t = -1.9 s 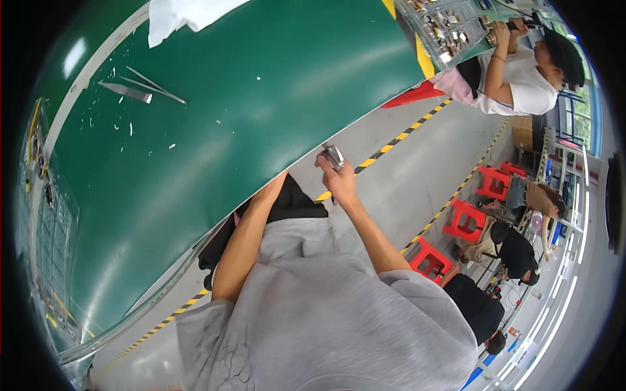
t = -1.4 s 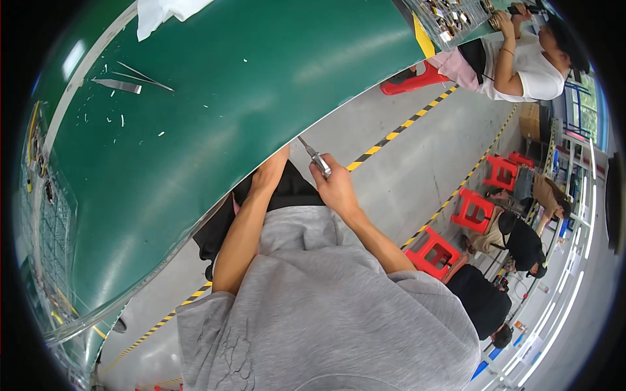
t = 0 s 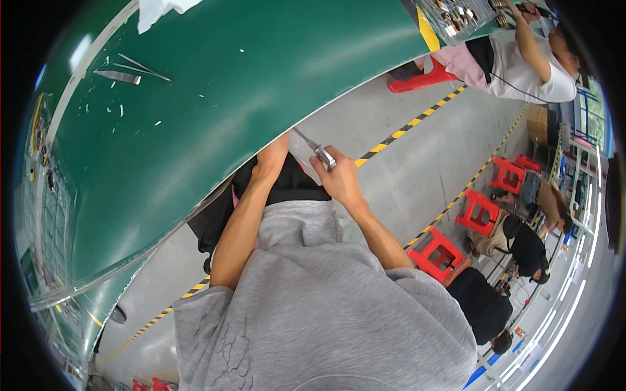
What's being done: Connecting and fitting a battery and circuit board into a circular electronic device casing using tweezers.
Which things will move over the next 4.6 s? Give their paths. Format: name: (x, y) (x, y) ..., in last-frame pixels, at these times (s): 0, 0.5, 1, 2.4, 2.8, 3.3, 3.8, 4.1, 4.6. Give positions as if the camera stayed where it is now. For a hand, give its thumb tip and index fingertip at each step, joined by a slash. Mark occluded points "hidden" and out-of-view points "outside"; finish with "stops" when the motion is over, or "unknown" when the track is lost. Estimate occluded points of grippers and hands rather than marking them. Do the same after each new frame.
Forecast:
metal air blow gun with clear hose: (324, 156) (448, 139) outside hidden hidden hidden hidden hidden hidden
round device casing with battery and circuit board: hidden (300, 197) (119, 164) (110, 134) (109, 128) (109, 134) (111, 137) (116, 131) hidden
pointed metal tweezers: (147, 70) (147, 70) (147, 70) (135, 61) (122, 56) (108, 108) (118, 107) (118, 106) (106, 109)
left hand: (284, 116)/(279, 112) (303, 192)/(307, 180) (115, 161)/(114, 145) (117, 152)/(101, 106) (120, 152)/(101, 109) (114, 153)/(100, 116) (112, 147)/(99, 111) (118, 144)/(105, 108) unknown
right hand: (314, 161)/(322, 160) (429, 147)/(414, 139) outside (144, 76)/(143, 55) (125, 45)/(134, 45) (113, 109)/(117, 91) (124, 109)/(122, 99) (125, 113)/(121, 102) (125, 115)/(117, 108)

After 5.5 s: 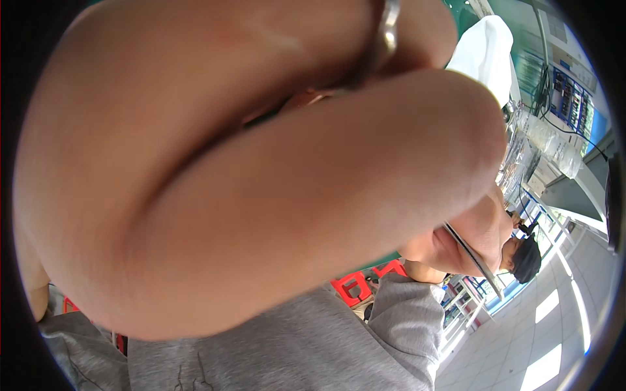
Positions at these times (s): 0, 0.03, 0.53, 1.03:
pointed metal tweezers: (467, 249) (467, 249) (488, 311) (478, 226)
left hand: (263, 128)/(382, 91) (264, 128)/(384, 92) (287, 158)/(399, 116) (257, 148)/(324, 119)
right hand: (356, 168)/(417, 154) (354, 166)/(421, 155) (352, 191)/(406, 165) (374, 176)/(424, 149)

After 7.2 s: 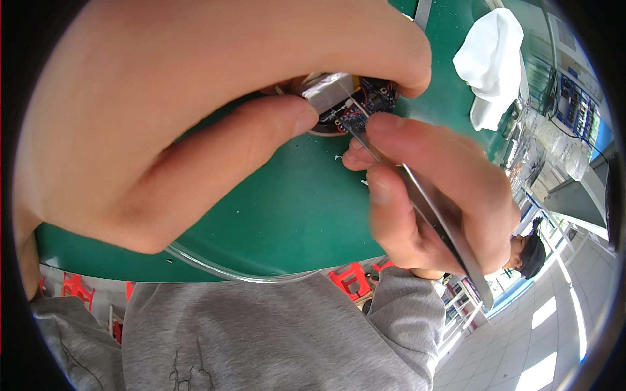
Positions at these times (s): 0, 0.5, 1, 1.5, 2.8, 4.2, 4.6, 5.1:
round device casing with battery and circuit board: hidden hidden hidden (322, 102) (319, 135) (328, 140) (342, 140) (345, 143)
pointed metal tweezers: (419, 195) (447, 187) (405, 198) (418, 187) (402, 216) (379, 249) (381, 256) (385, 237)
right hand: (370, 173)/(407, 120) (391, 155)/(421, 103) (358, 178)/(378, 143) (364, 168)/(382, 125) (336, 191)/(355, 142) (331, 183)/(350, 159) (343, 172)/(366, 158) (341, 193)/(370, 163)

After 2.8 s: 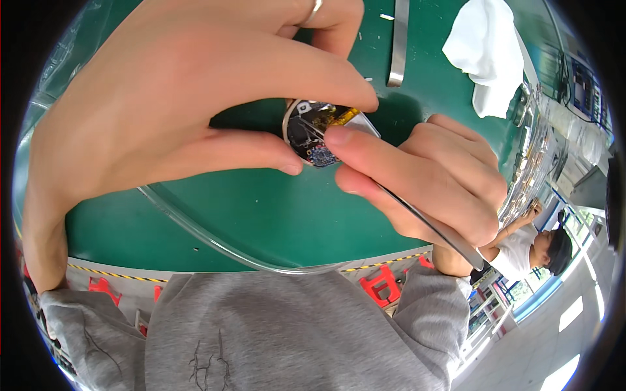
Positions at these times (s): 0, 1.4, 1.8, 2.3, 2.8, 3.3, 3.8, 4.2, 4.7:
round device casing with battery and circuit board: (315, 131) (326, 136) (339, 134) (340, 136) (342, 137) (331, 125) (329, 140) (341, 138) (333, 140)
pointed metal tweezers: (401, 201) (380, 235) (383, 242) (388, 224) (390, 202) (383, 225) (424, 192) (430, 185) (404, 181)
left hand: (271, 160)/(327, 88) (306, 119)/(311, 37) (312, 119)/(318, 37) (307, 135)/(349, 54) (321, 141)/(379, 74) (293, 152)/(348, 80) (279, 156)/(341, 83) (276, 155)/(342, 85) (272, 151)/(338, 79)
right hand: (340, 182)/(346, 134) (337, 177)/(345, 150) (347, 166)/(361, 148) (347, 186)/(366, 153) (356, 166)/(381, 138) (342, 158)/(354, 135) (360, 206)/(388, 135) (383, 188)/(410, 144) (362, 184)/(381, 138)

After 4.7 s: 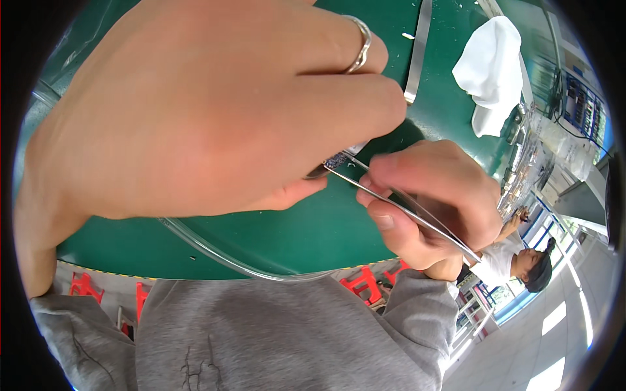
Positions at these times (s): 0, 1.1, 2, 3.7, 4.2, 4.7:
round device casing with battery and circuit board: (337, 159) (311, 148) hidden hidden hidden (331, 137)
pointed metal tweezers: (406, 206) (387, 241) (376, 244) (398, 224) (383, 216) (376, 227)
left hand: (272, 165)/(350, 98) (286, 168)/(336, 78) (270, 150)/(326, 75) unknown
right hand: (363, 205)/(387, 162) (349, 188)/(357, 185) (323, 194)/(359, 173) (346, 181)/(407, 150) (338, 184)/(373, 145) (329, 172)/(357, 153)

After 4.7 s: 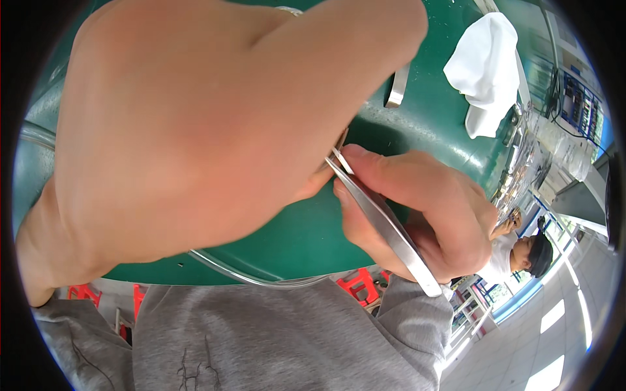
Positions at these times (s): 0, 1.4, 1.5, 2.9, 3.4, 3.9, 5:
round device casing with battery and circuit board: (341, 138) (352, 136) (352, 136) (342, 138) (345, 144) (325, 138) (341, 142)
pointed metal tweezers: (383, 221) (389, 221) (388, 221) (429, 186) (417, 192) (420, 186) (426, 179)
left hand: (284, 159)/(313, 76) (285, 169)/(355, 70) (287, 170)/(352, 71) (309, 133)/(349, 78) (304, 135)/(350, 78) (295, 144)/(348, 82) (307, 153)/(368, 91)
right hand: (337, 170)/(366, 153) (345, 156)/(369, 144) (344, 157)/(368, 145) (384, 190)/(397, 132) (382, 176)/(383, 150) (379, 171)/(380, 144) (387, 163)/(389, 149)

